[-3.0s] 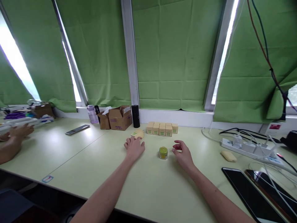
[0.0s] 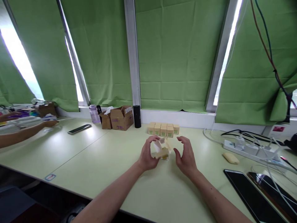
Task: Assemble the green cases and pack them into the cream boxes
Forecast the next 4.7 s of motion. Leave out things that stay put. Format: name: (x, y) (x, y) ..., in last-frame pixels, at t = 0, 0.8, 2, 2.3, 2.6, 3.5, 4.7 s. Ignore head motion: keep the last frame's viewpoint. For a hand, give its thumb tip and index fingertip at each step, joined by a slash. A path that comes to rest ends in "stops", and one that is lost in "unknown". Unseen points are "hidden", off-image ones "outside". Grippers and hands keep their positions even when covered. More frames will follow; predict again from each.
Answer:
cream cardboard box with green label: (162, 149) (163, 144) (167, 144) (167, 144) (166, 143) stops
left hand: (163, 153)/(157, 141) (159, 142)/(155, 139) (164, 153)/(163, 138) (163, 149)/(163, 139) (163, 148)/(162, 140) (163, 148)/(163, 142) (164, 150)/(161, 139)
right hand: (176, 148)/(177, 138) (172, 152)/(166, 142) (173, 146)/(171, 138) (172, 146)/(170, 138) stops

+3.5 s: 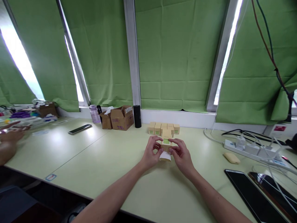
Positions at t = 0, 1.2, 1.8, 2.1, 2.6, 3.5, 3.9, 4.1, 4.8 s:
cream cardboard box with green label: (166, 142) (166, 141) (165, 141) (165, 141) (165, 141) (165, 141) (164, 139) (163, 136) (154, 137)
left hand: (164, 148)/(163, 142) (164, 151)/(162, 139) (163, 149)/(160, 141) (164, 149)/(160, 141) (164, 147)/(161, 141) (163, 146)/(160, 142) (162, 146)/(160, 138) (161, 144)/(159, 136) (157, 141)/(152, 135)
right hand: (171, 148)/(169, 141) (171, 148)/(169, 140) (169, 151)/(167, 141) (168, 151)/(167, 141) (169, 150)/(167, 141) (169, 148)/(167, 142) (168, 151)/(165, 142) (166, 156)/(162, 144) (169, 155)/(165, 145)

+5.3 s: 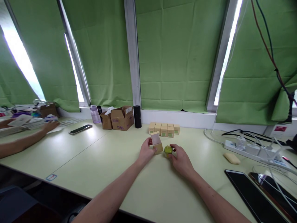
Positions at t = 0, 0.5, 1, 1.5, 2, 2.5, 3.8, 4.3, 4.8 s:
cream cardboard box with green label: (157, 145) (161, 150) (161, 151) (163, 154) (164, 156) (165, 157) stops
small green case with clear base: (168, 151) (172, 151) (172, 151) (173, 151) (178, 139) (172, 143) (165, 152) (166, 154) (165, 154)
left hand: (157, 149)/(155, 141) (160, 152)/(157, 140) (158, 143)/(160, 141) (161, 147)/(164, 140) stops
right hand: (171, 154)/(169, 146) (175, 154)/(173, 147) (174, 153)/(173, 147) (175, 152)/(173, 145) (179, 142)/(183, 135) (174, 146)/(176, 137) (169, 151)/(167, 151) (168, 151)/(166, 153) (169, 151)/(165, 154)

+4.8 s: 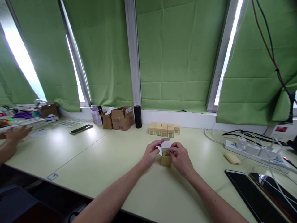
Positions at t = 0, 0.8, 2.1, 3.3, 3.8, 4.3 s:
left hand: (159, 151)/(165, 141) (161, 149)/(163, 140) (164, 152)/(162, 142) (164, 151)/(163, 147) (162, 152)/(162, 150) (163, 155)/(164, 153)
right hand: (169, 151)/(166, 154) (176, 147)/(175, 143) (170, 149)/(172, 145) (169, 151)/(171, 145) (171, 153)/(170, 152) (172, 154)/(170, 155)

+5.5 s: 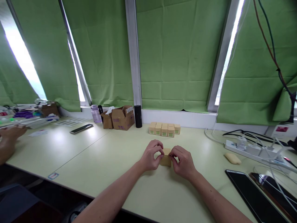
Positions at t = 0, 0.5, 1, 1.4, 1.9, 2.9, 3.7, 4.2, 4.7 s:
cream cardboard box with green label: (166, 157) (166, 157) (166, 157) (166, 157) (166, 157) (169, 153) (181, 139) (181, 137) (178, 132)
left hand: (162, 156)/(163, 157) (162, 156)/(163, 158) (159, 150)/(164, 148) (156, 152)/(160, 154) (155, 152)/(163, 148) (156, 152)/(159, 153) stops
right hand: (174, 157)/(171, 159) (174, 158)/(171, 160) (174, 159)/(170, 153) (177, 154)/(174, 150) (173, 159)/(171, 152) (177, 162)/(173, 148) (185, 142)/(187, 136) (183, 144)/(180, 140) (181, 142)/(178, 135)

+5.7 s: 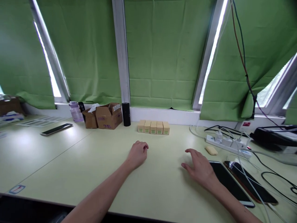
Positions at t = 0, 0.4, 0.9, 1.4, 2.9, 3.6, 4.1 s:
right hand: (185, 162)/(186, 153) (219, 183)/(229, 170) (219, 175)/(226, 166) (221, 177)/(227, 166) (241, 188)/(227, 179) (244, 192)/(230, 189) (253, 187)/(240, 187)

